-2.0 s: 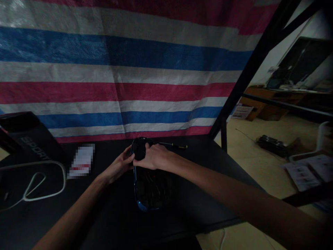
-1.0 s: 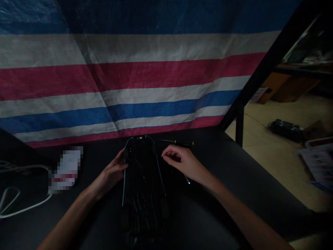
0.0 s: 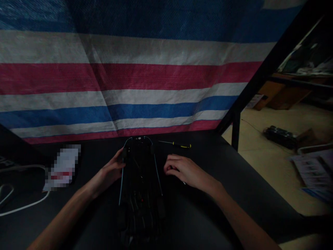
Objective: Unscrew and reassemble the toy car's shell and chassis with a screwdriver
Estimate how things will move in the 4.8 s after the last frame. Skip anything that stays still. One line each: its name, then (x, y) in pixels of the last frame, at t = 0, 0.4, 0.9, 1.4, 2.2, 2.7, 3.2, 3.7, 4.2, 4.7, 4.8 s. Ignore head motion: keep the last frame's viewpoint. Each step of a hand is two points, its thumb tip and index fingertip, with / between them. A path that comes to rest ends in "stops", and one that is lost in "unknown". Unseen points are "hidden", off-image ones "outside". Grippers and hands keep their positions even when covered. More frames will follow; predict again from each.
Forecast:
black-handled screwdriver: (180, 177) (169, 168) (167, 170) (168, 166) (171, 166) (168, 160) (168, 163) (164, 158) (157, 161) (154, 160) (154, 158)
right hand: (164, 172)/(164, 175) (156, 172)/(155, 171) (154, 173)/(154, 172) (161, 162)/(158, 161) (167, 158)/(165, 150) (174, 159)/(176, 148) (172, 164)/(172, 154) (157, 158)/(153, 155) (154, 161)/(152, 162) (154, 161)/(150, 160) (155, 162)/(149, 160)

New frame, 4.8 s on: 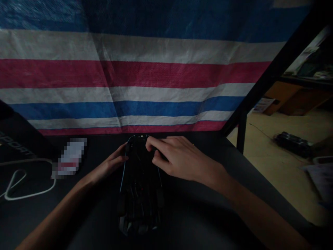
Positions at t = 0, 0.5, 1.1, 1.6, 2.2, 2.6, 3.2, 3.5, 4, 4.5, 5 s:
black-handled screwdriver: (155, 152) (157, 147) (157, 153) (155, 149) (160, 152) (162, 154) (160, 153) (160, 151) (158, 151) (157, 149) (163, 146)
right hand: (156, 156)/(151, 154) (151, 149)/(155, 148) (157, 154)/(155, 153) (151, 151)/(153, 150) (158, 155)/(157, 152) (162, 156)/(160, 154) (160, 156)/(155, 153) (157, 153)/(156, 149) (156, 153)/(154, 150) (153, 152)/(153, 148) (154, 148)/(155, 150)

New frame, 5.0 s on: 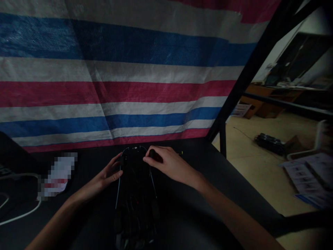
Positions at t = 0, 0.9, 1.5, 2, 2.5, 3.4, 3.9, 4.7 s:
black-handled screwdriver: (153, 156) (184, 166) (181, 167) (165, 168) (126, 180) (116, 164) (120, 167) (112, 179)
left hand: (122, 170)/(123, 153) (122, 171)/(124, 154) (121, 173)/(124, 154) (123, 174)/(126, 155) (122, 176)/(126, 156) (122, 178)/(126, 155) (123, 177)/(126, 156) (119, 179)/(123, 158)
right hand: (145, 159)/(147, 161) (179, 170)/(177, 168) (181, 171)/(177, 168) (158, 170)/(156, 170) (125, 186)/(124, 182) (107, 169)/(108, 172) (110, 172)/(111, 172) (106, 179)/(106, 176)

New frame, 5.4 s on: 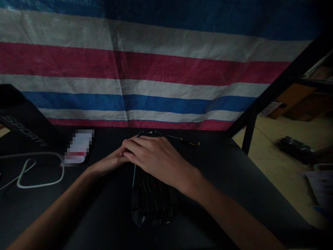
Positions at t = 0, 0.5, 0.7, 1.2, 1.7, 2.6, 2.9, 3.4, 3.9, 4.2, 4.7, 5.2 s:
black-handled screwdriver: (129, 151) (136, 152) (137, 151) (132, 147) (128, 147) (130, 153) (126, 151) (178, 142) (178, 170) (182, 171) stops
left hand: (135, 157)/(138, 148) (136, 158)/(140, 142) (137, 156)/(139, 137) (135, 157)/(137, 138) (135, 157)/(137, 137) (136, 157)/(139, 137) (135, 157)/(137, 136) (135, 156)/(138, 136) (136, 153)/(138, 135) (131, 145)/(133, 133) (131, 150)/(137, 145) (131, 149)/(136, 145)
right hand: (127, 155)/(126, 151) (134, 157)/(129, 153) (132, 154)/(131, 149) (131, 152)/(125, 151) (129, 153)/(122, 148) (134, 150)/(127, 143) (127, 148)/(129, 144) (177, 127)/(173, 130) (171, 157)/(168, 152) (172, 153)/(170, 150) (174, 147)/(171, 148) (173, 148)/(170, 148)

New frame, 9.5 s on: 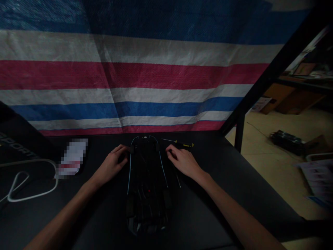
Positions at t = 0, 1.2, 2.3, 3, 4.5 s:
black-handled screwdriver: (177, 176) (177, 176) (177, 176) (177, 176) (161, 148)
left hand: (127, 157)/(134, 152) (127, 157)/(133, 153) (128, 157)/(133, 154) (128, 156)/(133, 150) (158, 177)/(163, 166)
right hand: (169, 154)/(166, 153) (169, 154)/(167, 154) (169, 154)/(167, 153) (169, 155)/(167, 153) (155, 152)/(157, 155)

